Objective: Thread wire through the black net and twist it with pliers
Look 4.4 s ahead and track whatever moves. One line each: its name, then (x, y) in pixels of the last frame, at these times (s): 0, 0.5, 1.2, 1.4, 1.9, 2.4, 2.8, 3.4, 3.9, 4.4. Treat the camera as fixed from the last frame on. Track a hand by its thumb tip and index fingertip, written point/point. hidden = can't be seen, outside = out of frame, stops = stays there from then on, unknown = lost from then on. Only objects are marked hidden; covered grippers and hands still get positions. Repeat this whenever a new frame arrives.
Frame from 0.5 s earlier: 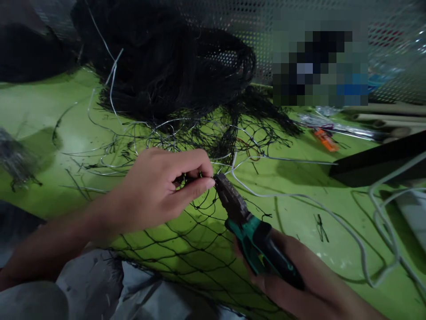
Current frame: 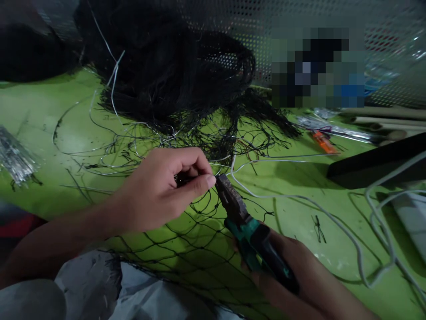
green and black pliers: hidden (250, 227) (249, 222) (258, 220) (286, 222) (327, 224) (287, 212) (284, 195) (285, 201) (285, 208)
black net on a wire hoop: (193, 240) (188, 240) (189, 240) (189, 234) (200, 237) (200, 241) (202, 245) (207, 244) (210, 246) (209, 247)
left hand: (214, 178)/(207, 187) (217, 176)/(209, 186) (217, 174)/(210, 179) (208, 159)/(206, 161) (205, 162)/(203, 159) (210, 174)/(206, 173) (206, 181)/(202, 191) (202, 181)/(219, 185) (218, 194)/(218, 189) (223, 196)/(227, 196)

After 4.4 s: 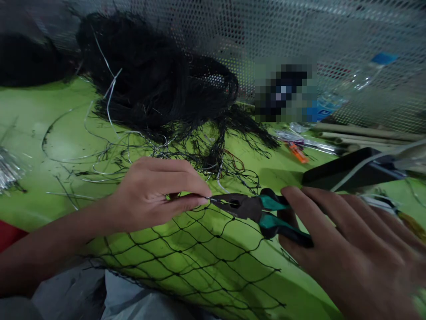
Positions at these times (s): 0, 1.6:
green and black pliers: (264, 211) (227, 243)
black net on a wire hoop: (196, 249) (167, 245)
left hand: (207, 200)/(211, 199) (196, 179)/(205, 175)
right hand: (278, 208)/(279, 192) (218, 270)/(215, 268)

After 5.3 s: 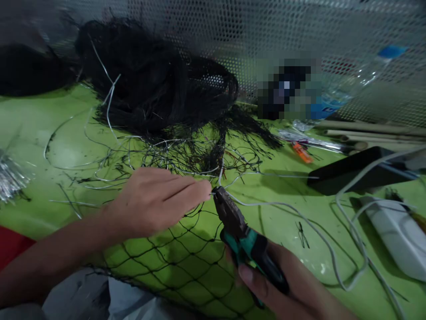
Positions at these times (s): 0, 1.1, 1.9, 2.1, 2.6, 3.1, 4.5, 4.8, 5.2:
green and black pliers: (243, 240) (238, 230) (238, 226) (237, 224) (236, 224) (236, 224) (236, 230) (237, 228) (232, 220)
black net on a wire hoop: (186, 251) (175, 282) (179, 284) (180, 286) (183, 280) (184, 282) (179, 296) (183, 288) (186, 273)
left hand: (200, 192)/(203, 190) (201, 201)/(212, 189) (212, 206)/(218, 197) (210, 202)/(216, 197) (208, 201)/(205, 215) (206, 202)/(215, 203) (204, 210)/(216, 194) (207, 213)/(221, 199) (209, 205)/(206, 219)
right hand: (241, 268)/(234, 238) (217, 236)/(213, 205) (215, 226)/(211, 201) (215, 227)/(211, 201) (217, 227)/(217, 193) (215, 229)/(215, 200) (214, 232)/(211, 203) (213, 229)/(211, 204) (218, 224)/(215, 198)

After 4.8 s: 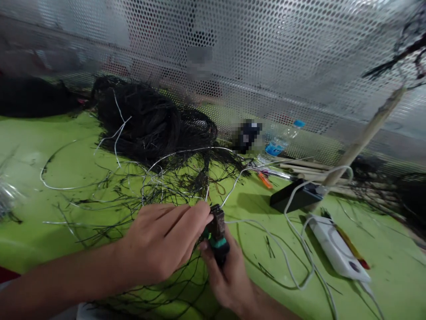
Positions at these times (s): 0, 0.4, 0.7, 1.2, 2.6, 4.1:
green and black pliers: (219, 238) (215, 234) (220, 229) stops
black net on a wire hoop: (183, 280) (184, 271) (189, 268) (181, 267) (176, 263) (183, 261)
left hand: (202, 217)/(209, 208) (204, 210)/(201, 221) (204, 212)/(184, 235) (197, 206)/(205, 199) (191, 201)/(204, 200) (199, 202)/(204, 201)
right hand: (202, 241)/(200, 220) (205, 239)/(203, 216) (212, 230)/(209, 208) (208, 237)/(204, 215) (213, 241)/(207, 239) (209, 238)/(206, 218)

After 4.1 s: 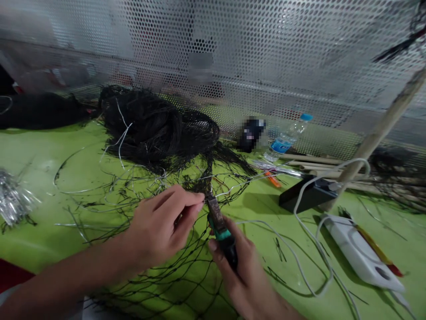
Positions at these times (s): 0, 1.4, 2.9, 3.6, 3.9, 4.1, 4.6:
green and black pliers: (221, 232) (224, 240) (226, 233) (222, 232) (222, 242) (223, 240) (226, 237)
black net on a wire hoop: (183, 262) (189, 275) (191, 274) (180, 274) (176, 269) (178, 265) (176, 261)
left hand: (197, 202)/(202, 201) (194, 216)/(197, 225) (198, 210)/(198, 217) (193, 205)/(203, 198) (192, 203)/(202, 198) (192, 203)/(202, 201) (191, 198)/(200, 199)
right hand: (212, 240)/(208, 219) (211, 241)/(208, 219) (216, 236)/(213, 212) (212, 236)/(207, 214) (214, 246)/(208, 217) (214, 241)/(208, 216) (216, 254)/(210, 235)

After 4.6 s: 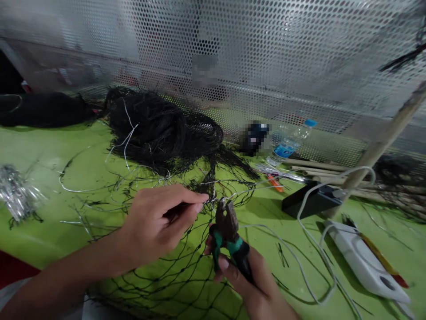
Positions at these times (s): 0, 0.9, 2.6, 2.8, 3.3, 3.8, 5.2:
green and black pliers: (230, 240) (227, 240) hidden hidden (303, 182) (279, 172) (326, 171)
black net on a wire hoop: (183, 262) (184, 263) hidden hidden outside (232, 275) (208, 310)

